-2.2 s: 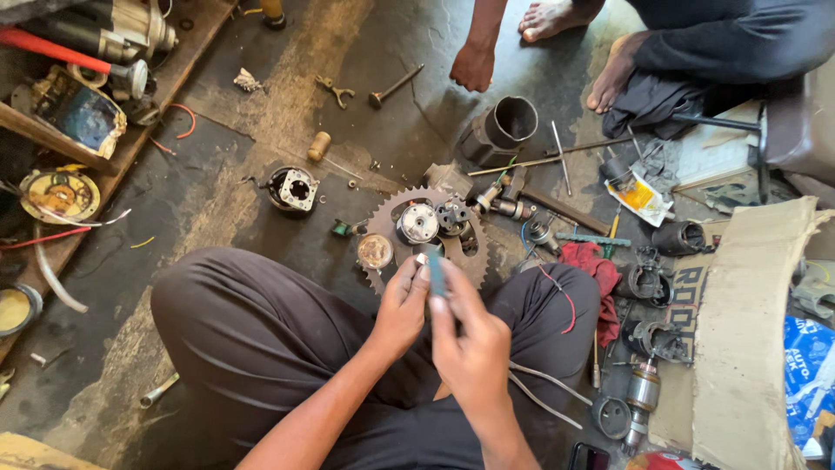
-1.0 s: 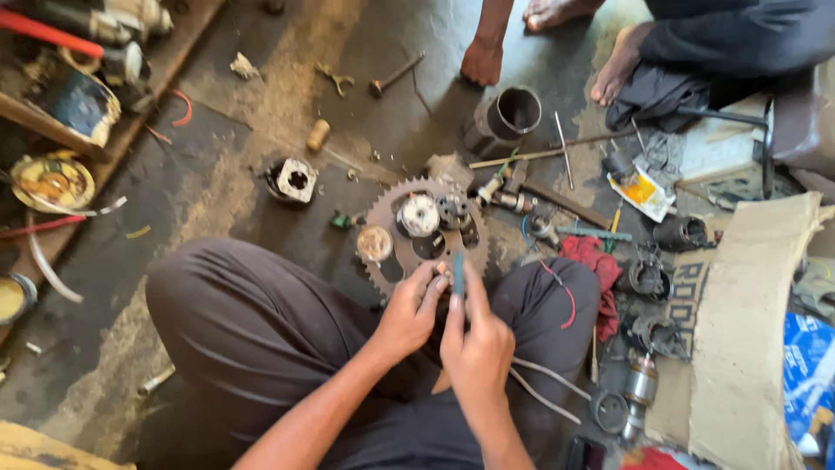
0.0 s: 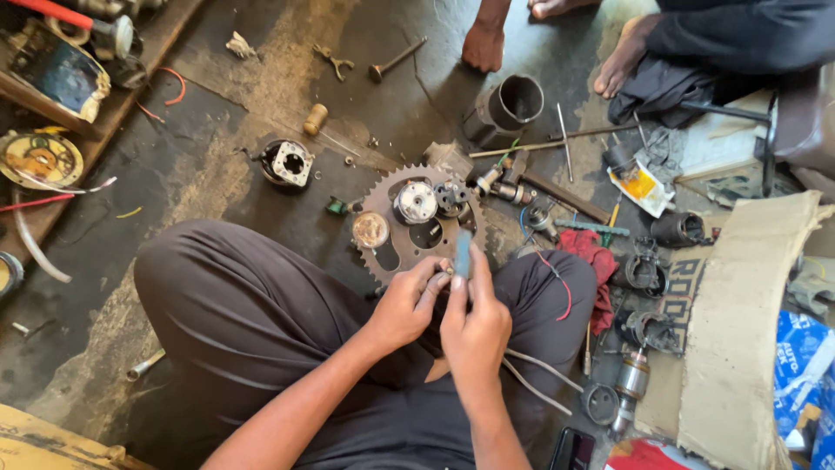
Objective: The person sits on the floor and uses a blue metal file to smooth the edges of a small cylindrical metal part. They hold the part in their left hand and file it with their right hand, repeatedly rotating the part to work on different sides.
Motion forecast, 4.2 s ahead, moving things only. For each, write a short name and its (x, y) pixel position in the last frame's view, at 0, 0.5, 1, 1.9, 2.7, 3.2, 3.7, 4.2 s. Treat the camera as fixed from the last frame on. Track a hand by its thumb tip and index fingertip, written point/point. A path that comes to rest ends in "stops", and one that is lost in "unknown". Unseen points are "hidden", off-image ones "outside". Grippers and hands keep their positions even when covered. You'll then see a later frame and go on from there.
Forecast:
blue metal file: (463, 256) (451, 278) (467, 260) (452, 277) (460, 264) (445, 280) (471, 284) (458, 299)
small copper-coloured metal part: (446, 265) (438, 258) (449, 271) (439, 257) (443, 264) (431, 256) (441, 265) (441, 263)
right hand: (457, 285)/(469, 252) (450, 293)/(467, 257) (460, 290)/(474, 257) (451, 293)/(466, 258) (455, 290)/(468, 257) (443, 295)/(460, 260) (469, 306)/(491, 275) (456, 320)/(468, 288)

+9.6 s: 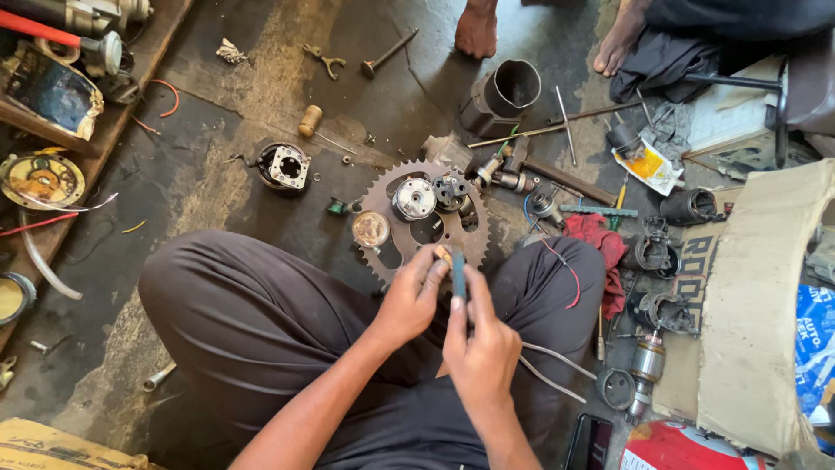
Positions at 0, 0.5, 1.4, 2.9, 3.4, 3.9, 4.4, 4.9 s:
blue metal file: (458, 278) (459, 258) (448, 264) (460, 264) (464, 253) (453, 278) (464, 259) (463, 255)
right hand: (457, 296)/(469, 264) (456, 285)/(467, 252) (445, 281)/(454, 245) (458, 283)/(466, 249) (461, 280)/(472, 247) (452, 290)/(464, 254) (459, 283)/(469, 251) (460, 280)/(471, 248)

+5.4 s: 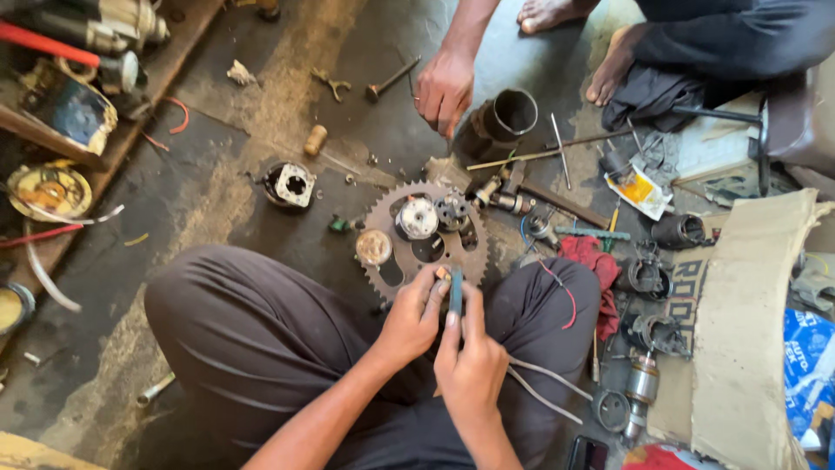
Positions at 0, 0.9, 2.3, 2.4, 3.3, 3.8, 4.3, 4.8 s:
blue metal file: (455, 294) (463, 265) (460, 274) (455, 284) (468, 277) (455, 289) (464, 285) (514, 275)
right hand: (454, 307)/(467, 271) (457, 296)/(471, 263) (455, 303)/(466, 269) (452, 306)/(463, 269) (463, 304)/(473, 270) (454, 309)/(465, 273) (459, 304)/(472, 272) (512, 298)/(511, 280)

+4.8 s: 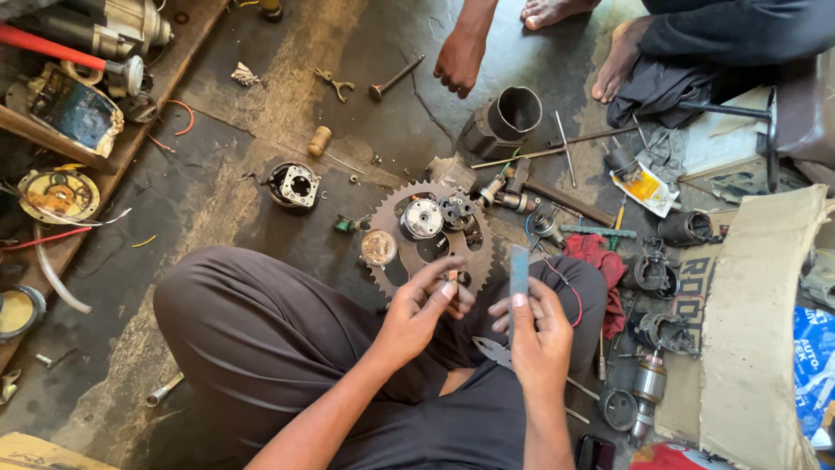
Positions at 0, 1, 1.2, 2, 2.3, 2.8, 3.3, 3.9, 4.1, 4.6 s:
blue metal file: (519, 274) (468, 297) (465, 282) (467, 293) (466, 282) (465, 296) (469, 284) (467, 283) (462, 300) (466, 283)
left hand: (450, 288)/(460, 264) (456, 298)/(461, 280) (457, 295)/(462, 282) (456, 289)/(463, 276) (458, 296)/(462, 281) stops
right hand: (517, 297)/(516, 279) (468, 314)/(476, 284) (466, 305)/(475, 275) (467, 311)/(472, 280) (467, 308)/(478, 275) (465, 314)/(470, 283) (468, 311)/(479, 281) (466, 309)/(474, 281) (460, 315)/(471, 284) (464, 308)/(476, 279)

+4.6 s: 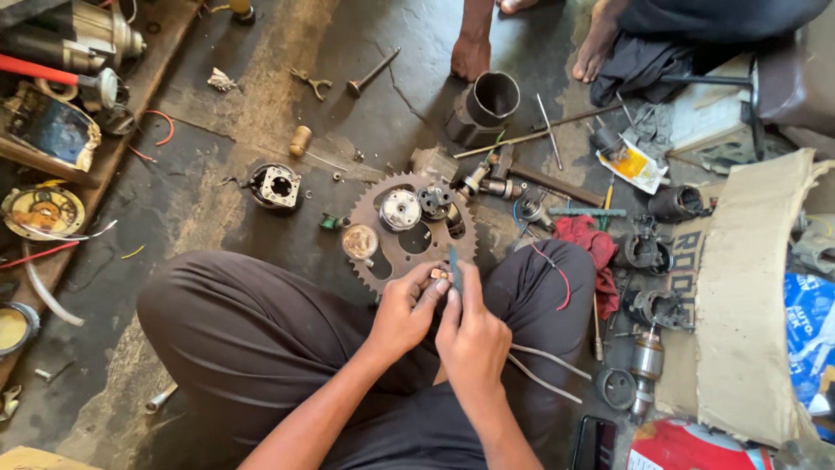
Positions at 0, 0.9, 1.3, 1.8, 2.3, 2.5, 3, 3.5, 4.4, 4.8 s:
blue metal file: (454, 272) (460, 276) (465, 267) (470, 286) (458, 288) (463, 274) (455, 290) (456, 265) (449, 287) (451, 282)
right hand: (453, 297)/(463, 267) (458, 296)/(465, 265) (465, 290)/(473, 261) (464, 312)/(485, 272) (452, 306)/(470, 266) (454, 302)/(476, 263) (447, 306)/(466, 263) stops

